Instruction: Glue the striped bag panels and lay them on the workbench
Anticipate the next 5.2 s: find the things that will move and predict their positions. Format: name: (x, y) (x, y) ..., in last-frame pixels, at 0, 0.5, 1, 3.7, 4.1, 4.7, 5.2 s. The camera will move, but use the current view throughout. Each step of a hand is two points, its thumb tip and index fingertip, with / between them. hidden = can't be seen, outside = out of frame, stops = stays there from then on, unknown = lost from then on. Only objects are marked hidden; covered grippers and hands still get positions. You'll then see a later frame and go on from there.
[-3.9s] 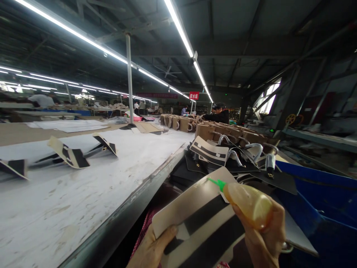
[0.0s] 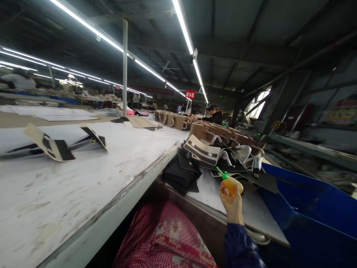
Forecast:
yellow glue bottle with green nozzle: (231, 185) (212, 165) (221, 160) hidden (232, 226) (233, 225) (236, 211)
beige and black striped bag panel: (202, 151) (202, 151) (203, 151) (230, 229) (237, 224) (226, 217) (217, 214)
right hand: (234, 182)/(229, 181) (215, 163)/(211, 161) (223, 157)/(220, 157) unknown

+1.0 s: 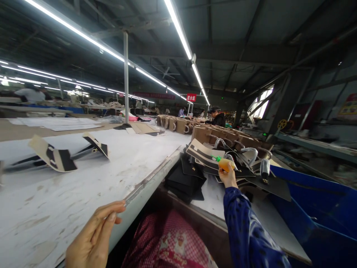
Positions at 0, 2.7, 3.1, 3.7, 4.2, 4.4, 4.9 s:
yellow glue bottle with green nozzle: (225, 165) hidden (241, 252) (242, 249) (245, 231) (239, 244) (239, 236)
beige and black striped bag panel: (205, 157) (229, 249) (238, 242) (226, 233) (217, 230) (215, 230) (209, 237)
left hand: (118, 213)/(122, 208) (215, 250)/(215, 224) (219, 258)/(217, 226) (207, 238)/(206, 215) (199, 233)/(197, 214) (195, 233)/(193, 213) (188, 235)/(185, 221)

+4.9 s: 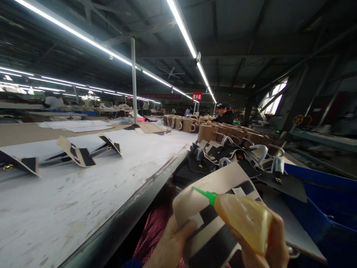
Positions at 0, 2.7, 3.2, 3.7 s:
yellow glue bottle with green nozzle: (243, 219) (282, 206) (289, 208) (254, 220)
beige and black striped bag panel: (215, 220) hidden (205, 224) (204, 233)
right hand: (230, 216)/(250, 199) (256, 200)/(290, 199) (263, 203)/(299, 202) (241, 218)/(264, 209)

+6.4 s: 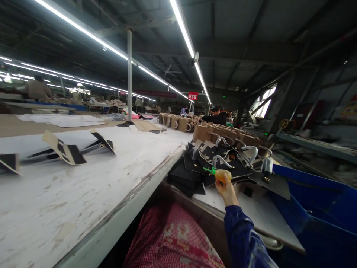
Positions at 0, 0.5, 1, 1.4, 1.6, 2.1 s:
yellow glue bottle with green nozzle: (223, 176) (242, 191) (250, 214) (267, 213) (269, 215) (258, 214)
beige and black striped bag panel: (226, 167) (226, 167) (230, 199) (235, 181) (214, 186) (198, 221)
right hand: (224, 175)/(222, 175) (242, 190)/(237, 186) (252, 213)/(245, 208) (275, 215)/(261, 204) (277, 220)/(258, 203) (263, 216)/(255, 205)

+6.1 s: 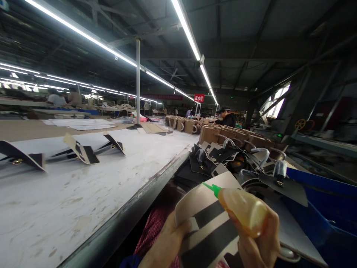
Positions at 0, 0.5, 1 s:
yellow glue bottle with green nozzle: (243, 209) (244, 207) (246, 218)
left hand: (193, 221)/(192, 210) (186, 222)/(185, 215) (183, 226)/(181, 219)

